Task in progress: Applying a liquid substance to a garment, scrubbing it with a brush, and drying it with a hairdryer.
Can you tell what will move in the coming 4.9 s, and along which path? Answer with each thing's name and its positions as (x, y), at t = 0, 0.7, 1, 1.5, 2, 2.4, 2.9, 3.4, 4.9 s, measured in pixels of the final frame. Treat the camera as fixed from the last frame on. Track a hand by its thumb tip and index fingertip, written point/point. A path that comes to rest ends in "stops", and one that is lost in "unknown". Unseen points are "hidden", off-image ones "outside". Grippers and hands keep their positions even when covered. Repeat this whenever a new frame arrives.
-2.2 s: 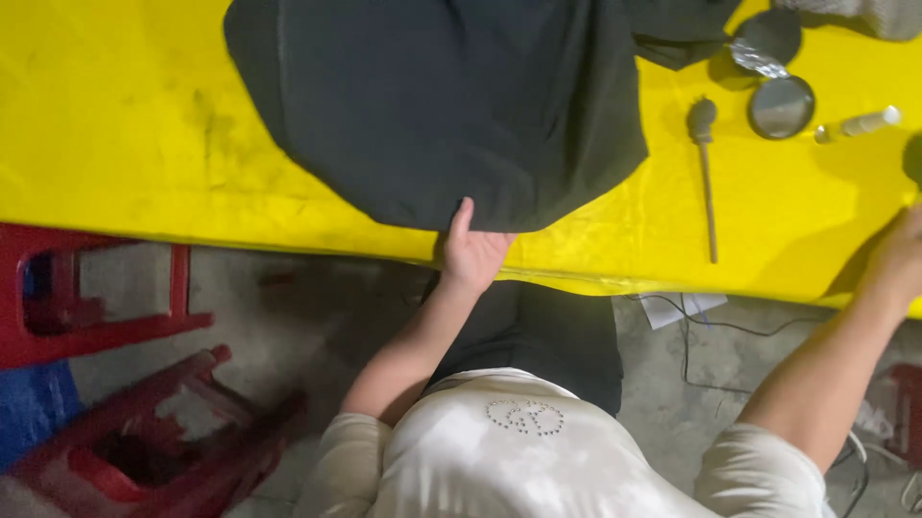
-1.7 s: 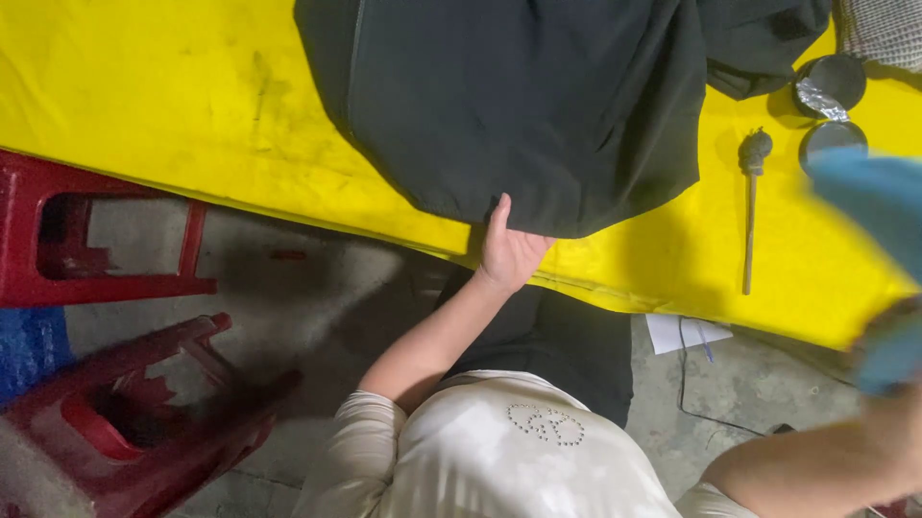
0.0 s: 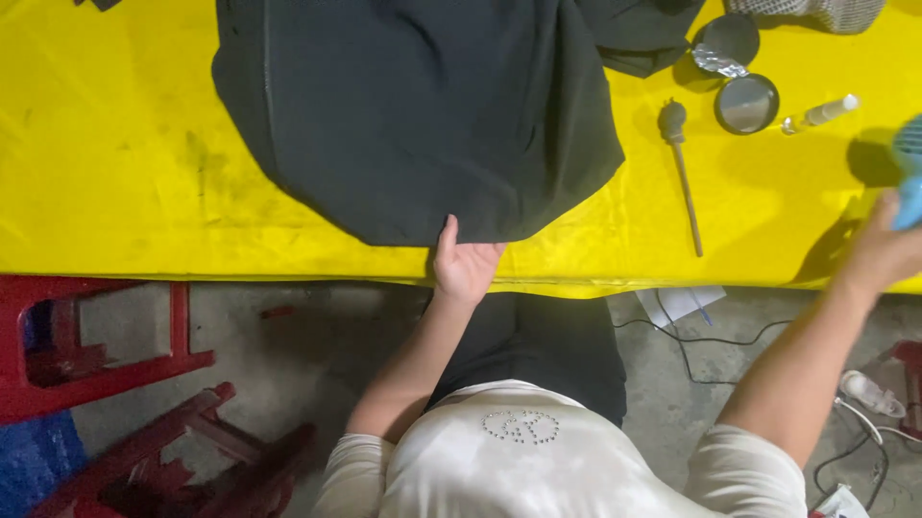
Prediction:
stick brush with gray cloth tip: (683, 174) (684, 169) (792, 89) (760, 86) (685, 127) (524, 219) (506, 137) (512, 197) (528, 219)

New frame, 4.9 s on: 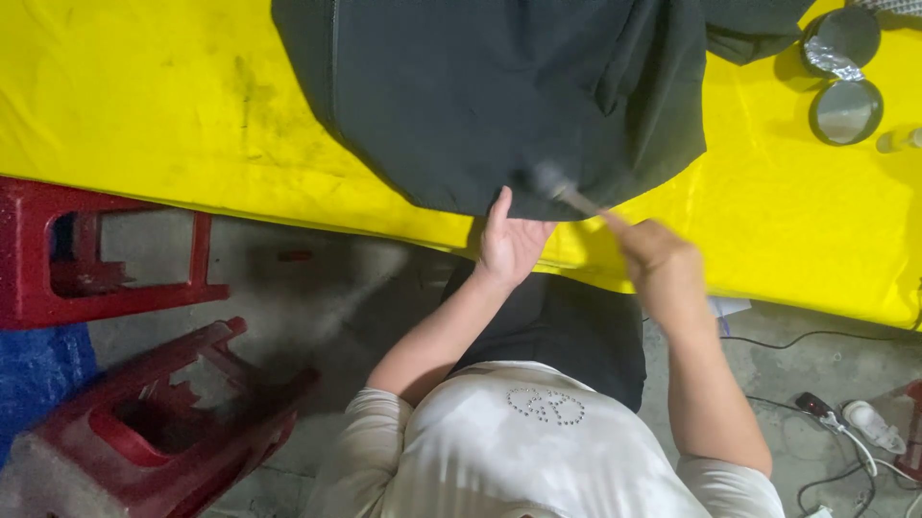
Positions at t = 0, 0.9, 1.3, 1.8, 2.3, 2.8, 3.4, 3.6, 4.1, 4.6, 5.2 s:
stick brush with gray cloth tip: (589, 207) (621, 178) (615, 213) (773, 161) (758, 168) stops
small clear spray bottle with white top: (903, 140) (903, 140) (903, 140) (903, 140) (903, 140) (903, 140) (903, 140) (903, 140) (593, 140) (537, 146) (556, 117)
left hand: (506, 188)/(545, 170) (501, 187)/(535, 173) (508, 181)/(542, 169) (519, 181)/(554, 167) (518, 174)/(558, 164) (523, 174)/(564, 166) (523, 175)/(562, 170) (522, 176)/(556, 162) (509, 176)/(544, 165) (503, 181)/(539, 161) (503, 178)/(545, 166)
right hand: (624, 230)/(602, 216) (646, 216)/(625, 202) (644, 242)/(622, 228) (780, 207)/(789, 180) (899, 215)/outside outside outside outside (603, 159)/(589, 121) (523, 167)/(506, 146) (558, 143)/(552, 120)

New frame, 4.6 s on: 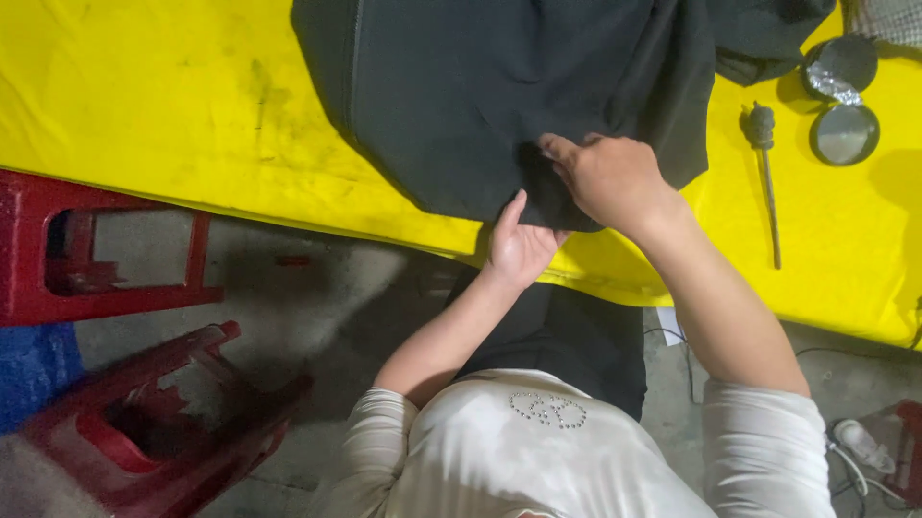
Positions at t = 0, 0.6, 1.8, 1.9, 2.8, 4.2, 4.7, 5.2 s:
light blue hair dryer: outside outside outside outside outside (735, 193) hidden hidden
small clear spray bottle with white top: (550, 154) (574, 126) outside stops
left hand: (522, 186)/(557, 168) (522, 184)/(564, 173) (542, 192)/(578, 187) (541, 193)/(575, 184) (521, 187)/(554, 174) (517, 189)/(549, 179) (527, 188)/(561, 175) (544, 189)/(579, 181)
right hand: (547, 173)/(529, 152) (584, 150)/(578, 128) (895, 173)/outside outside (918, 290)/(890, 304) (720, 267)/(751, 228) unknown

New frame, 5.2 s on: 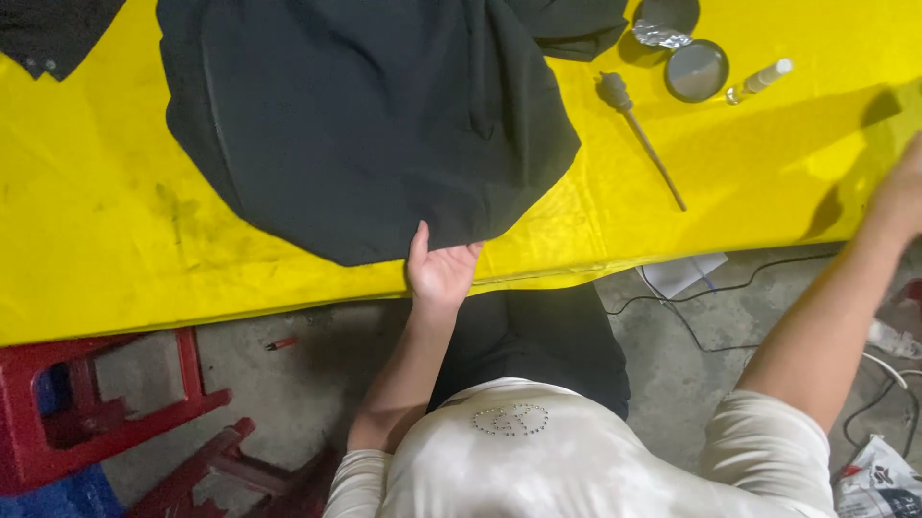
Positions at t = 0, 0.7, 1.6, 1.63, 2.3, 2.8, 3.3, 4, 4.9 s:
stick brush with gray cloth tip: (641, 138) (641, 138) (641, 138) (641, 138) (728, 45) (715, 43) (529, 176) (478, 89) (499, 96)
left hand: (423, 216)/(453, 197) (426, 215)/(460, 200) (421, 219)/(454, 206) (421, 219)/(455, 207) (421, 219)/(452, 202) (420, 219)/(450, 203) (410, 223)/(438, 200) (405, 227)/(434, 205) (409, 228)/(441, 207)

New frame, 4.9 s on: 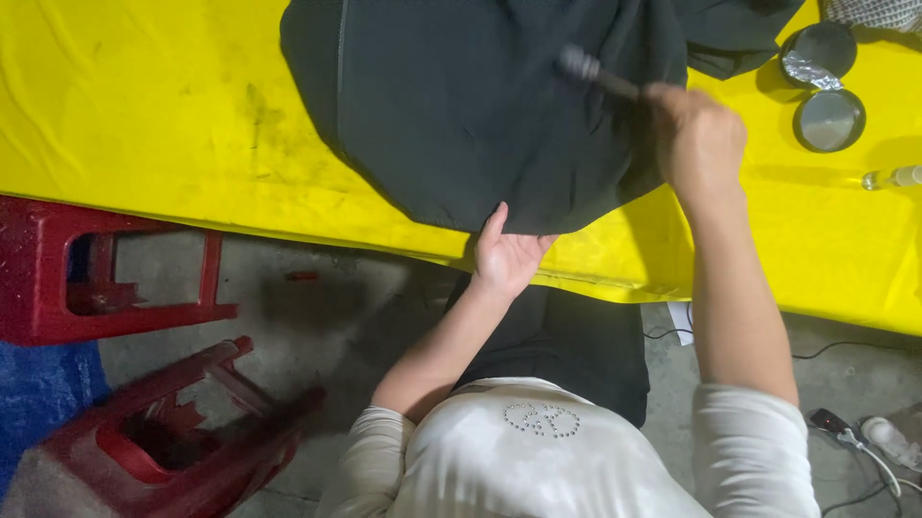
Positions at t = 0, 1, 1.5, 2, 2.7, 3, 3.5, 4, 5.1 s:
stick brush with gray cloth tip: (627, 89) (604, 87) (653, 102) (632, 94) (629, 167) (613, 179) (595, 135) (603, 211) (787, 168)
left hand: (505, 197)/(539, 185) (504, 210)/(534, 197) (501, 201)/(533, 186) (501, 197)/(535, 184) (492, 197)/(523, 184) (490, 196)/(520, 181) (495, 199)/(524, 188) (501, 196)/(529, 183) (514, 200)/(542, 203)
right hand: (653, 123)/(645, 109) (629, 113)/(621, 107) (677, 138)/(665, 129) (652, 133)/(638, 129) (651, 195)/(638, 188) (648, 206)/(632, 197) (615, 168)/(592, 155) (641, 231)/(616, 221) (919, 162)/outside

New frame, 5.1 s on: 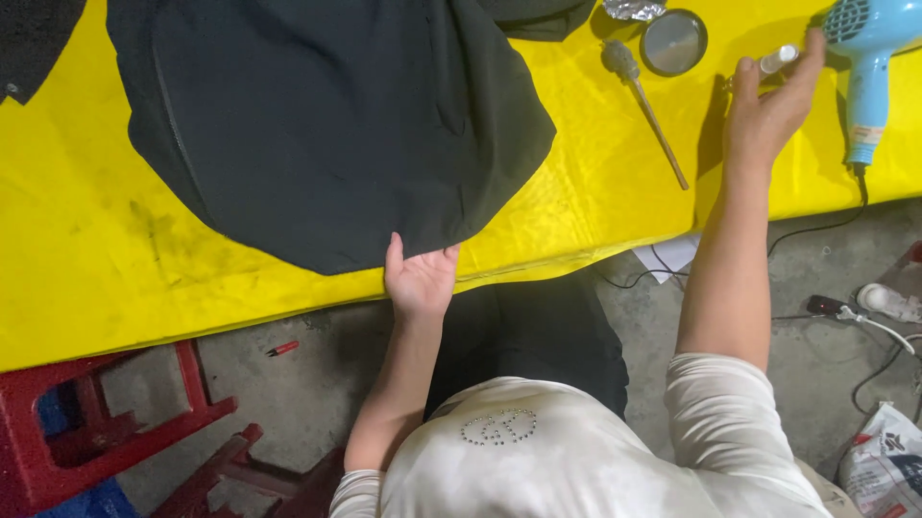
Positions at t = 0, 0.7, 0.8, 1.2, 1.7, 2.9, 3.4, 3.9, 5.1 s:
stick brush with gray cloth tip: (645, 112) (645, 112) (645, 112) (645, 112) (645, 112) (645, 112) (645, 112) (645, 112) (679, 100)
small clear spray bottle with white top: (765, 66) (706, 41) (701, 47) (706, 10) (525, 123) (359, 154) (584, 87) (816, 17) (775, 57)
left hand: (396, 231)/(431, 221) (398, 235)/(430, 233) (397, 235)/(427, 234) (398, 235)/(432, 223) (395, 234)/(424, 209) (377, 235)/(406, 208) (386, 232)/(415, 218) (391, 226)/(423, 204) (391, 225)/(418, 201)
right hand: (754, 61)/(808, 40) (691, 65)/outside (693, 72)/outside (696, 30)/outside (522, 139)/(490, 97) (359, 180)/(302, 145) (391, 208)/(347, 196) (800, 14)/outside (701, 127)/(699, 128)

